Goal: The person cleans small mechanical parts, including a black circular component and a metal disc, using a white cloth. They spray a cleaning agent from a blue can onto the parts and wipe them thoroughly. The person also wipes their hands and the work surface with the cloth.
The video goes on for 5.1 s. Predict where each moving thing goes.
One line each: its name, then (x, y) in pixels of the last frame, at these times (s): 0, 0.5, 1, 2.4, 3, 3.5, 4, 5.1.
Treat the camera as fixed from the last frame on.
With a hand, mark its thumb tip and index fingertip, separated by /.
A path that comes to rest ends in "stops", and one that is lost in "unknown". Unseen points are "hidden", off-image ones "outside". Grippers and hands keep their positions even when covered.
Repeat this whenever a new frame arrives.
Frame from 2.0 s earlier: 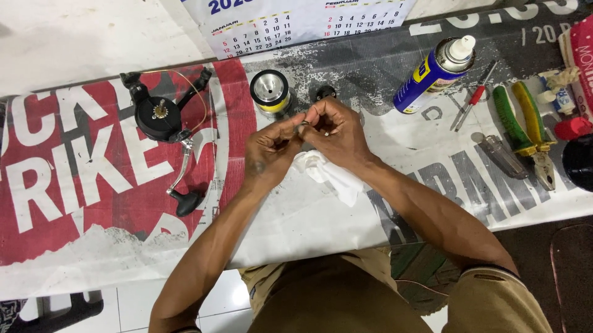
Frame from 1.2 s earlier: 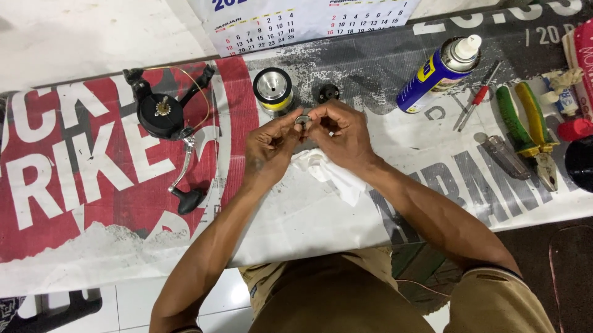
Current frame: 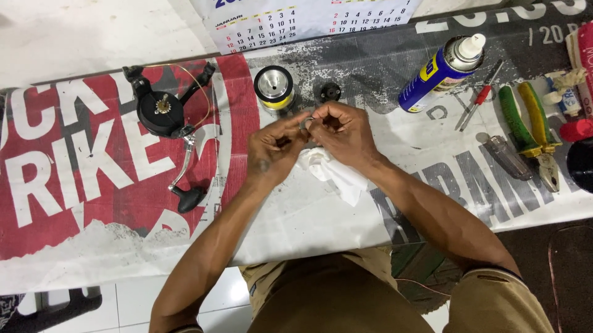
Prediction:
right hand: (312, 123)/(311, 123) (311, 122)/(310, 126) (310, 123)/(308, 124) (301, 130)/(300, 126) (303, 134)/(300, 126) (304, 132)/(302, 126) (308, 124)/(306, 127) (310, 124)/(304, 119)

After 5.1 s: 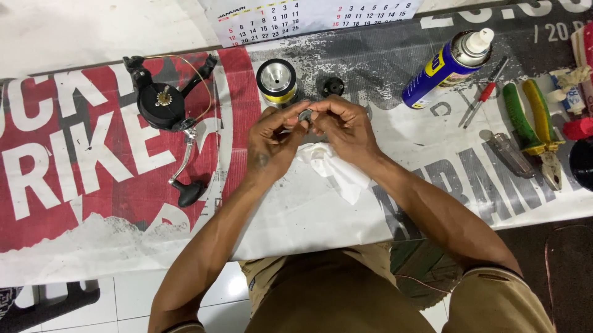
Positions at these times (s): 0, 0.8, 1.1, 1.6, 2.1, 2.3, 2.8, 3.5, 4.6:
small metal disc: (305, 117) (306, 117) (307, 119) (306, 118) (309, 118) (305, 114) (288, 109) hidden hidden
white cloth: (336, 170) (336, 170) (336, 170) (336, 170) (336, 170) (336, 170) (337, 172) (315, 126) (316, 133)
left hand: (302, 124)/(300, 103) (303, 123)/(303, 106) (309, 130)/(306, 107) (304, 126)/(303, 105) (307, 125)/(305, 108) (302, 120)/(301, 108) (289, 115)/(288, 101) (305, 129)/(308, 123) (301, 123)/(311, 113)
right hand: (313, 118)/(307, 113) (312, 118)/(310, 118) (312, 121)/(310, 118) (310, 122)/(308, 118) (310, 124)/(310, 119) (311, 122)/(311, 122) (324, 164)/(315, 158) (314, 113)/(311, 103) (308, 126)/(308, 112)

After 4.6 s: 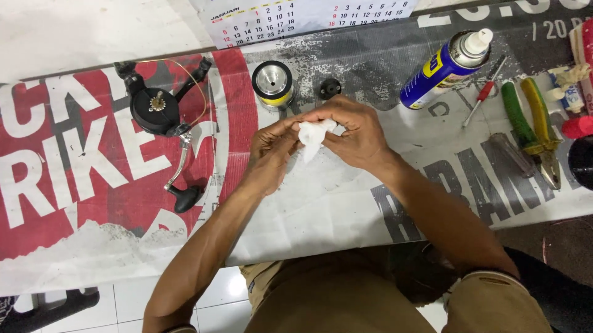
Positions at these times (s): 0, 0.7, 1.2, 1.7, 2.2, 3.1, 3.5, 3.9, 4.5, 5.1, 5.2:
white cloth: (314, 135) (313, 128) (321, 121) (322, 116) (317, 121) (319, 124) (321, 122) (321, 123) (318, 121) stops
left hand: (299, 125)/(309, 115) (306, 122)/(304, 103) (311, 132)/(317, 124) (315, 138)/(297, 136) (297, 119)/(294, 109) (306, 127)/(299, 112) (312, 135)/(305, 111) (307, 132)/(307, 111) (297, 123)/(292, 110) stops
right hand: (306, 129)/(306, 114) (313, 114)/(302, 110) (309, 119)/(308, 105) (315, 112)/(315, 101) (319, 109)/(317, 97) (312, 120)/(303, 104) (309, 116)/(308, 112) (311, 121)/(309, 116) (316, 115)/(304, 100) stops

